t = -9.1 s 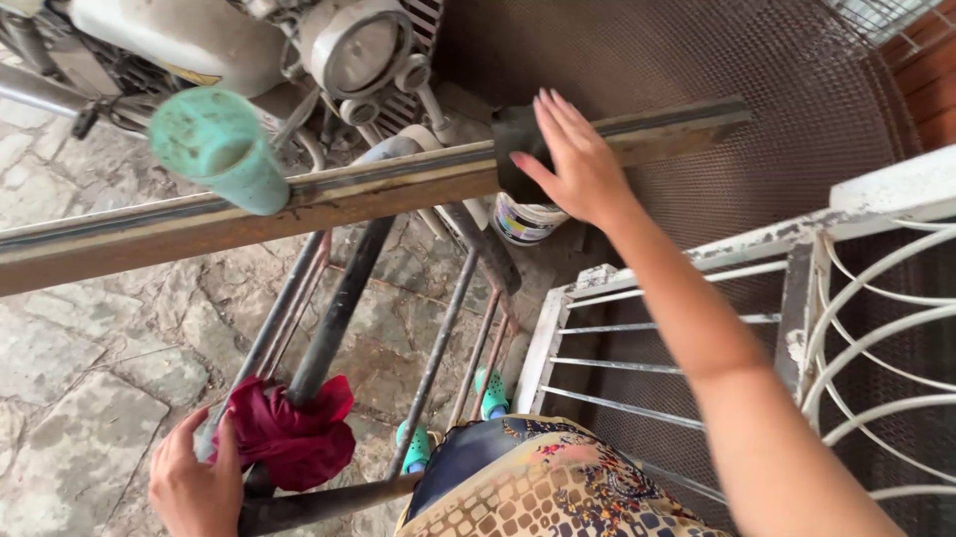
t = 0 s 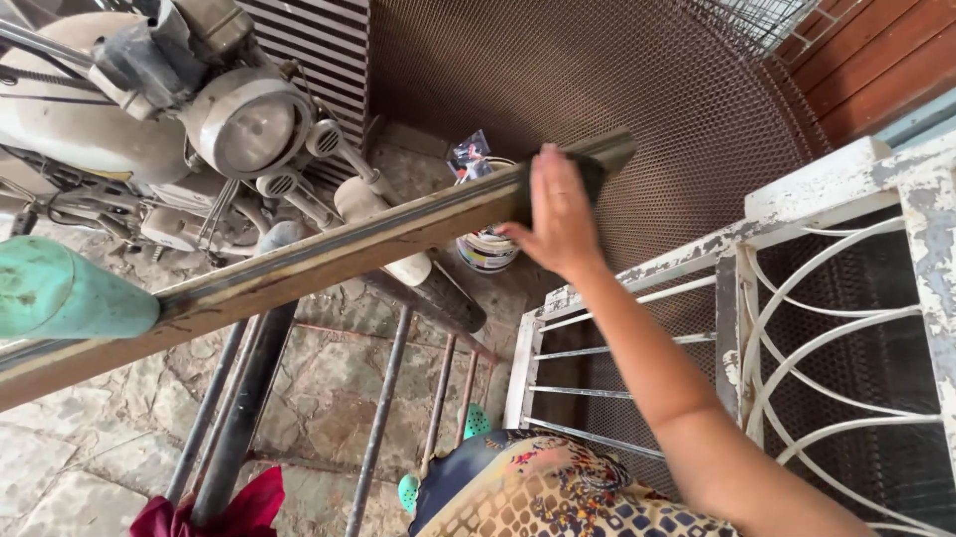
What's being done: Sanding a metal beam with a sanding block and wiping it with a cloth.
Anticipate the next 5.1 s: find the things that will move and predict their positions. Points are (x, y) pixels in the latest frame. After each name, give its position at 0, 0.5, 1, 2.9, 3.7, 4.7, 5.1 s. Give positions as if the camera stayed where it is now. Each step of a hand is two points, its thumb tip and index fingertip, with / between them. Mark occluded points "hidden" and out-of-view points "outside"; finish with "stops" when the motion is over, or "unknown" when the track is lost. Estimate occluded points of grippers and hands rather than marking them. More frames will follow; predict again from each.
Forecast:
dark sandpaper sheet: (565, 185) (620, 154) (576, 157) (455, 227) (480, 200) (486, 211) (478, 221)
crimson cloth: hidden hidden outside outside (251, 405) (338, 269) (338, 270)
right hand: (489, 231)/(530, 159) (555, 182)/(599, 128) (493, 182)/(537, 137) (397, 293)/(418, 202) (418, 248)/(448, 174) (434, 261)/(460, 195) (413, 276)/(440, 198)

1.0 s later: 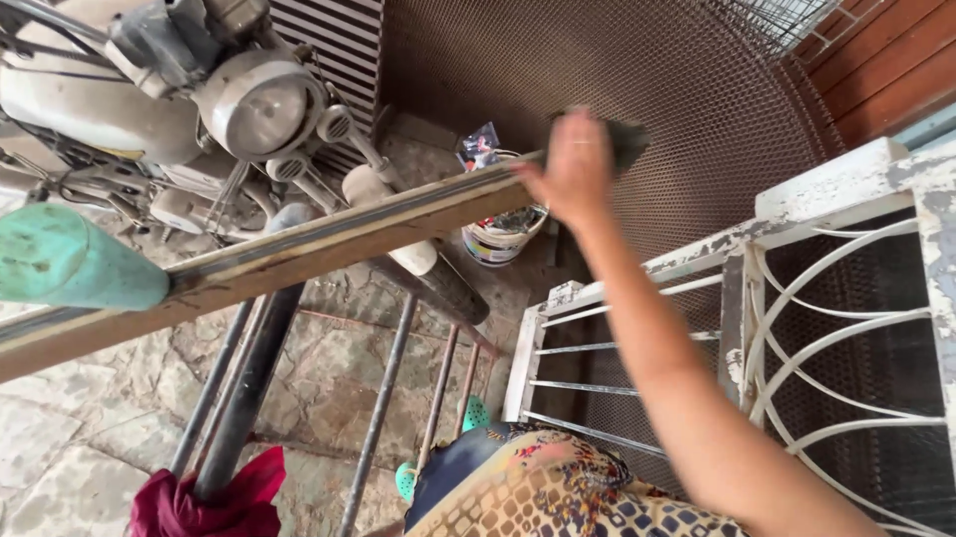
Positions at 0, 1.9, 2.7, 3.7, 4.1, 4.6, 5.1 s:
dark sandpaper sheet: (595, 146) (470, 211) (496, 186) (501, 196) (493, 206) (546, 179) (567, 165)
crimson cloth: (209, 503) (211, 518) (262, 374) (351, 248) stops
left hand: (236, 494)/(215, 497) (177, 524)/(151, 528) (183, 397)/(167, 380) (328, 212)/(326, 222) (341, 218)/(325, 221) (332, 218)/(320, 216) (332, 221)/(325, 220)
right hand: (510, 168)/(556, 125) (409, 273)/(433, 185) (431, 231)/(465, 158) (447, 243)/(476, 180) (425, 258)/(456, 182) (474, 206)/(524, 145) (490, 190)/(542, 133)

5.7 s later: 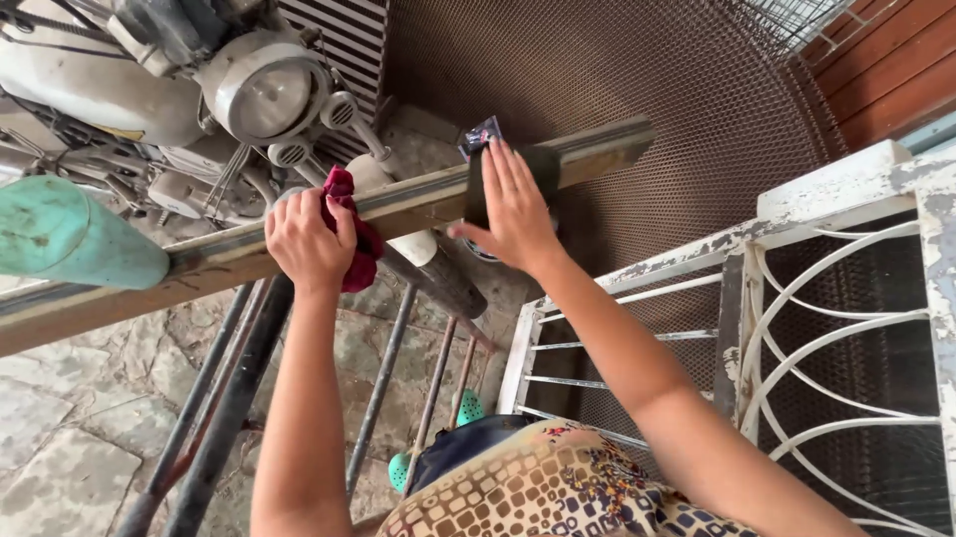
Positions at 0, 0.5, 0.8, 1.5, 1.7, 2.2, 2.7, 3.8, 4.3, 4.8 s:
dark sandpaper sheet: (512, 182) (564, 177) (585, 156) (619, 146) (627, 147) (623, 131) (607, 138) (489, 175) (440, 213) (502, 178)
right hand: (441, 234)/(480, 153) (497, 224)/(533, 150) (505, 175)/(560, 115) (551, 164)/(607, 108) (550, 170)/(608, 115) (551, 130)/(601, 91) (535, 135)/(587, 95) (414, 208)/(460, 137) (370, 291)/(400, 190) (431, 223)/(477, 147)

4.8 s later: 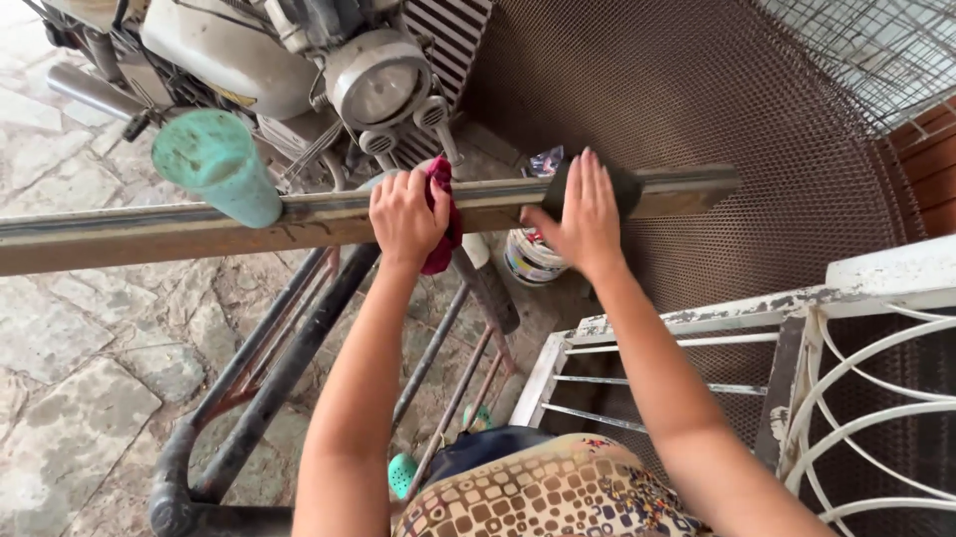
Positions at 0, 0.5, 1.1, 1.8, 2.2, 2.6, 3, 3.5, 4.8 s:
dark sandpaper sheet: (593, 191) (606, 176) (569, 182) (578, 201) (555, 220) (544, 223) (558, 224) (602, 201) (615, 195)
right hand: (518, 220)/(573, 159) (533, 168)/(587, 138) (518, 147)/(560, 137) (525, 209)/(540, 166) (489, 279)/(519, 191) (478, 269)/(517, 183) (482, 268)/(529, 190) (531, 218)/(591, 166) (542, 193)/(603, 149)

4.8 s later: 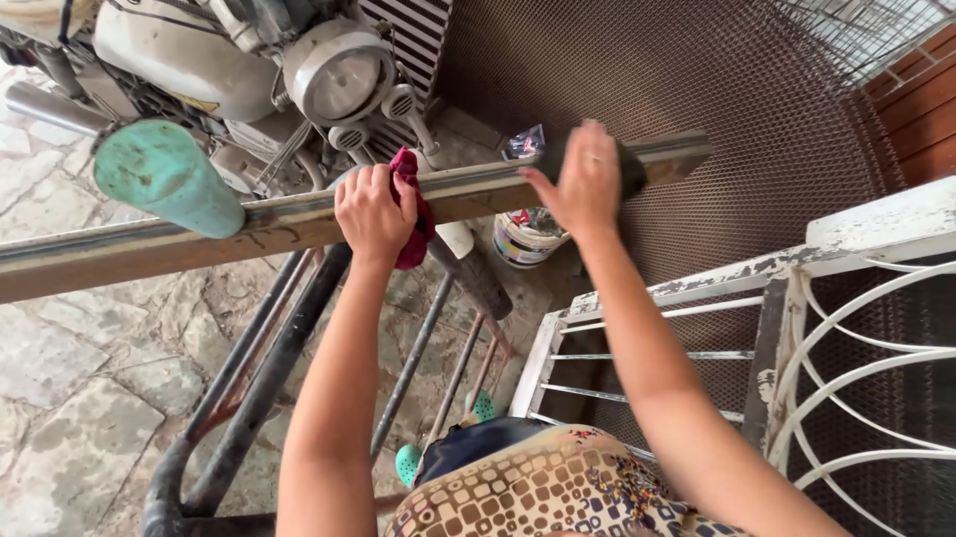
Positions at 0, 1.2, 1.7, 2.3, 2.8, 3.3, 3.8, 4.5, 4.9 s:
dark sandpaper sheet: (590, 172) (637, 160) (676, 151) (595, 173) (632, 163) (601, 172) (525, 177) (465, 196) (458, 192)
crimson cloth: (412, 210) (416, 206) (413, 208) (411, 208) (413, 208) (409, 208) (270, 384) (251, 393) (254, 391)
left hand: (399, 178)/(390, 181) (399, 178)/(395, 175) (396, 177)/(391, 176) (394, 178)/(389, 177) (396, 178)/(391, 177) (381, 163)/(380, 163) (210, 393)/(201, 380) (171, 397)/(183, 387) (175, 391)/(188, 384)
right hand: (516, 176)/(574, 125) (573, 164)/(639, 122) (612, 140)/(683, 116) (521, 170)/(590, 126) (577, 162)/(641, 127) (533, 181)/(595, 130) (455, 190)/(505, 130) (389, 242)/(434, 160) (388, 242)/(432, 157)

